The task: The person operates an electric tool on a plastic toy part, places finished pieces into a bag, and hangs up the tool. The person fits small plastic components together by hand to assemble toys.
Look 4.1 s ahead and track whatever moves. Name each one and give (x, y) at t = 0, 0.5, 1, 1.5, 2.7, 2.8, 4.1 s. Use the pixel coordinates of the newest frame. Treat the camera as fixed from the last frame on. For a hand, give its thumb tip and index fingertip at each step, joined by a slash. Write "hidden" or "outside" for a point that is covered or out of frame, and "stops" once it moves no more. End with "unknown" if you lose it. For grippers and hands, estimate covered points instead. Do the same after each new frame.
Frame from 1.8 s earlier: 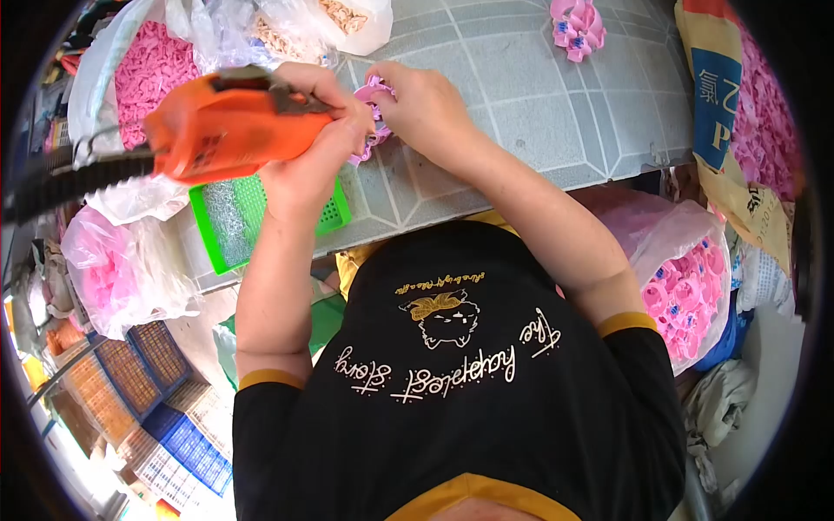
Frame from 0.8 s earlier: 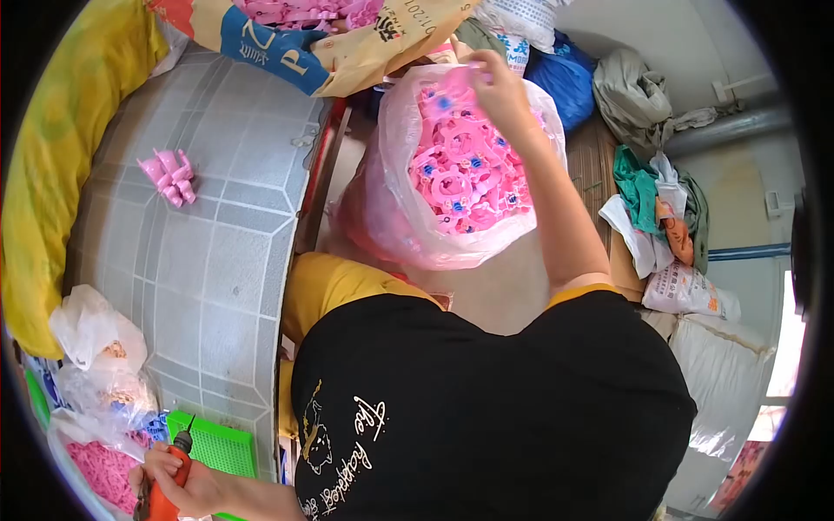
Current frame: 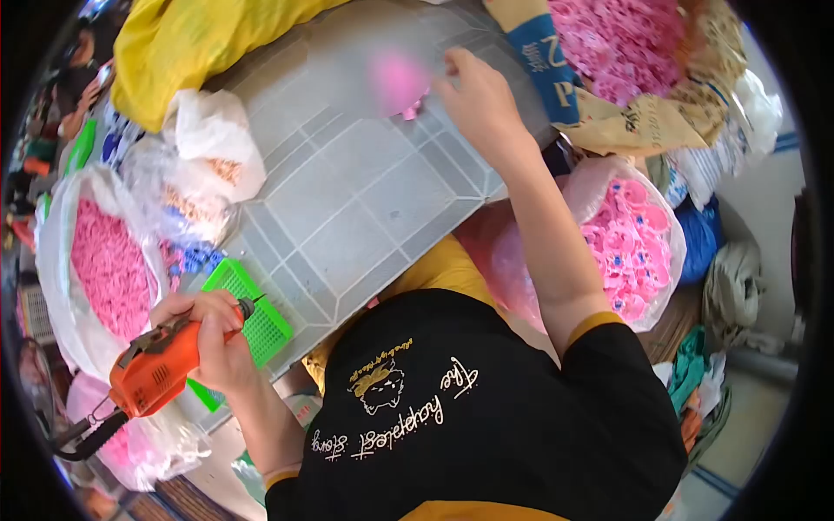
orange electric screwdriver: (169, 356) (146, 372) (146, 365) (149, 366) (171, 305) (178, 299) (146, 353)
pink toy part with blue insert: (395, 85) (391, 96) (277, 241) stops
left hand: (206, 315)/(178, 294) (164, 339)/(145, 331) (165, 331)/(146, 323) (166, 331)/(148, 325) (224, 267)/(202, 261) (226, 265)/(207, 256) (165, 316)/(144, 309)
right hand: (432, 75)/(450, 56) (366, 68)/(366, 59) (262, 222)/(260, 205) (260, 228)/(261, 219) stops

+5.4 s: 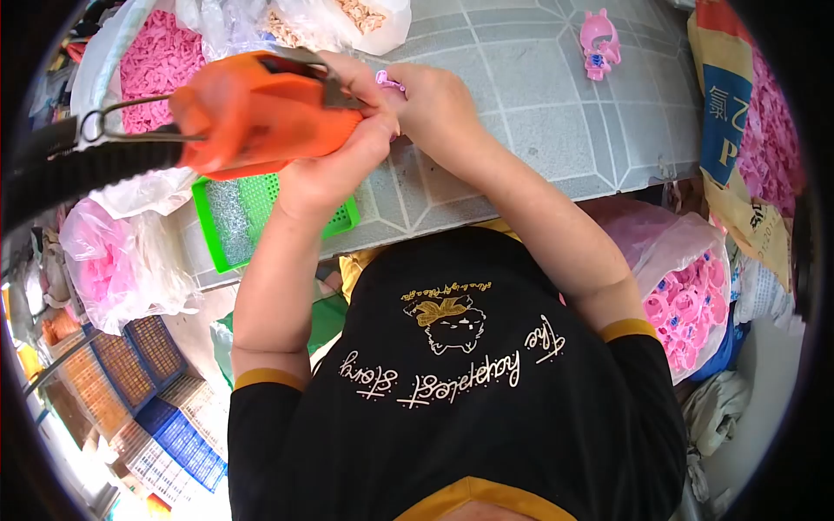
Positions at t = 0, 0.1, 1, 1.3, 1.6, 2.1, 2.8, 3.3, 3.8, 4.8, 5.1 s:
orange electric screwdriver: (274, 117) (271, 120) (257, 182) (245, 167) (192, 171) (155, 242) (161, 225) (142, 255) (204, 182) (160, 181) (165, 181)
pink toy part with blue insert: (390, 94) (390, 92) (719, 292) hidden hidden hidden hidden hidden hidden hidden hidden
pink toy part with blue insert: (598, 44) (598, 44) (598, 44) (598, 44) (598, 44) (598, 44) (382, 119) stops
left hand: (377, 118)/(370, 86) (378, 118)/(369, 82) (224, 154)/(251, 173) (231, 127)/(224, 104) (234, 140)/(250, 137) (216, 192)/(192, 162) (203, 189)/(183, 173) (194, 198)/(162, 181) (298, 138)/(272, 94) (211, 144)/(209, 148) (214, 144)/(191, 128)
right hand: (381, 92)/(391, 93) (383, 93)/(390, 94) (734, 293)/(739, 288) (710, 333)/(715, 330) (741, 337)/(759, 324) (595, 10)/(621, 4) (392, 90)/(404, 83) (384, 98)/(384, 82) stops

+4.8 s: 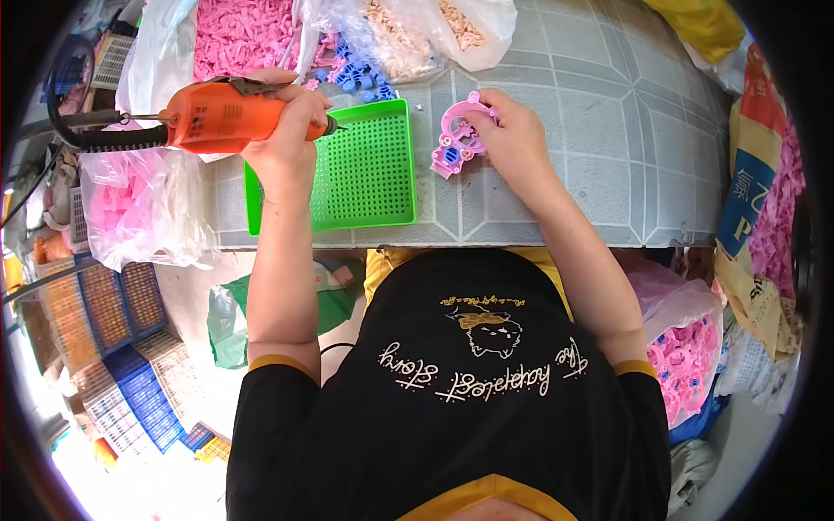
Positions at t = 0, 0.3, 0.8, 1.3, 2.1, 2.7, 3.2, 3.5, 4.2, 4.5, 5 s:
orange electric screwdriver: (238, 117) (241, 120) (227, 139) (367, 136) (330, 143) (383, 175) hidden hidden hidden hidden hidden
pink toy part with blue insert: (461, 134) (461, 133) (460, 135) (465, 134) (475, 128) (699, 371) hidden hidden hidden hidden hidden
clear plastic bag of assembled pink toys: (675, 349) (675, 349) (675, 349) (675, 349) (675, 349) (675, 349) (675, 349) (666, 382) (664, 390) (668, 391) (675, 404)
left hand: (306, 99)/(303, 102) (306, 101)/(288, 76) (315, 103)/(291, 73) (470, 143)/(457, 87) (444, 140)/(426, 68) (453, 114)/(436, 100) (459, 273)/(432, 262) (638, 349)/(634, 337) (711, 320)/(706, 311) (708, 312)/(707, 297) (672, 385)/(693, 390)
right hand: (470, 113)/(468, 101) (470, 114)/(467, 100) (470, 112)/(471, 100) (475, 111)/(474, 101) (487, 109)/(481, 101) (712, 385)/(715, 381) (639, 392)/(656, 394) (654, 433)/(656, 443) (650, 453)/(641, 453) (656, 450)/(646, 452) (674, 446)/(673, 456)

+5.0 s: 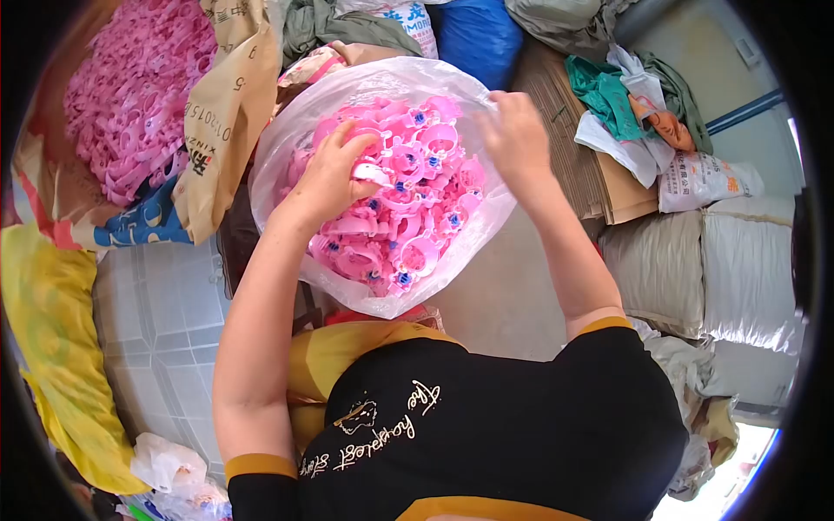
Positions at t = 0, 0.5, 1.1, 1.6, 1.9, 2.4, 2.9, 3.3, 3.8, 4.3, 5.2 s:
clear plastic bag of assembled pink toys: (388, 189) (383, 194) (383, 195) (383, 196) (386, 197) (384, 197) (381, 194) (379, 195) (374, 201) stops
left hand: (376, 189)/(375, 141) (333, 209)/(321, 184) (324, 206)/(313, 179) (349, 185)/(328, 138) (349, 190)/(318, 138) (292, 145)/(285, 129) (284, 129)/(280, 106) (305, 284)/(305, 262) (288, 314)/(283, 308) (294, 306)/(289, 303) (368, 332)/(373, 304)
right hand: (470, 119)/(491, 101) (434, 152)/(442, 152) (448, 153)/(454, 133) (431, 153)/(427, 146) (441, 156)/(435, 144) (325, 166)/(318, 149) (309, 136)/(314, 122) (321, 256)/(311, 241) (332, 266)/(323, 244) (323, 258)/(309, 234) (497, 170)/(512, 150)

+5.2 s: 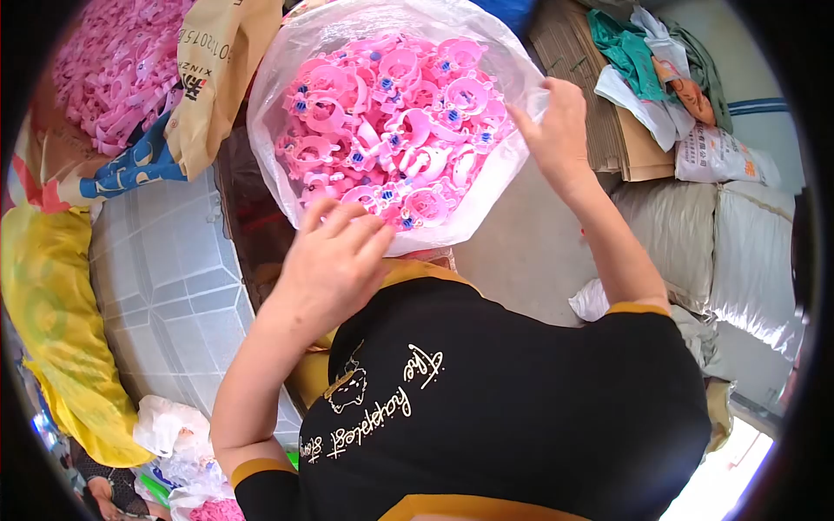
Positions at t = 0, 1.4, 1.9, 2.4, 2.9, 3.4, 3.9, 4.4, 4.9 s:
clear plastic bag of assembled pink toys: (391, 126) (413, 113) (396, 128) (396, 128) (396, 127) (383, 114) (381, 131) (305, 211) (322, 220)
left hand: (382, 267)/(389, 233) (477, 190)/(494, 150) (394, 123)/(381, 80) (350, 111)/(339, 77) (270, 147)/(255, 143) (261, 150)/(257, 152) (257, 123)/(249, 125) (228, 214)/(215, 215) (295, 444)/(283, 456)
right hand: (526, 99)/(543, 80) (534, 89)/(542, 90) (424, 103)/(430, 75) (477, 81)/(475, 48) (486, 131)/(466, 133) (484, 110)/(469, 112) (486, 84)/(474, 86) (443, 231)/(445, 239) (290, 285)/(296, 295)

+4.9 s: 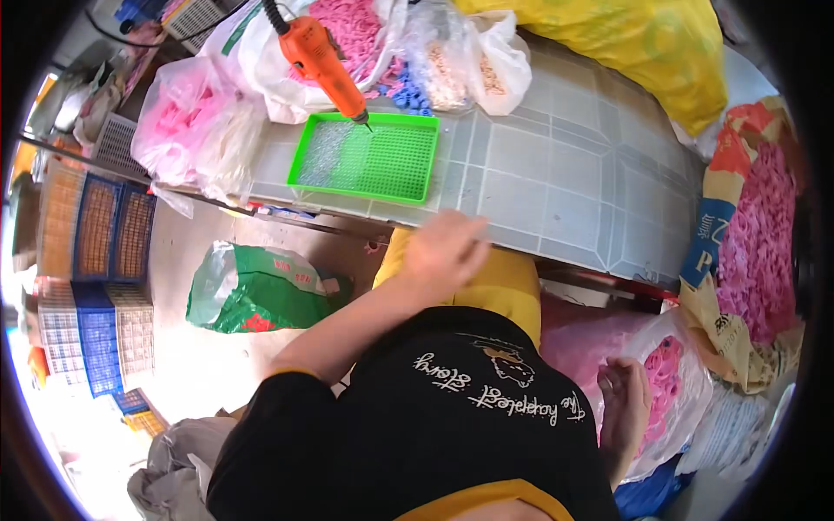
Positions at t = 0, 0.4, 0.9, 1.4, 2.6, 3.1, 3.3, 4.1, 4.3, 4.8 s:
green plastic tray of screws: (365, 156) (364, 158) (312, 161) stops
left hand: (483, 243)/(482, 223) (397, 210)/(395, 198) (333, 206)/(327, 186) (317, 184)/(290, 159) unknown
right hand: (635, 368)/(622, 361) (547, 322)/(544, 312) (529, 283)/(526, 273) (523, 182)/(519, 172) (531, 180)/(530, 177) (530, 184)/(530, 182) (529, 184)/(529, 182) (528, 184)/(528, 182) (525, 179)/(527, 176) (601, 144)/(584, 109)

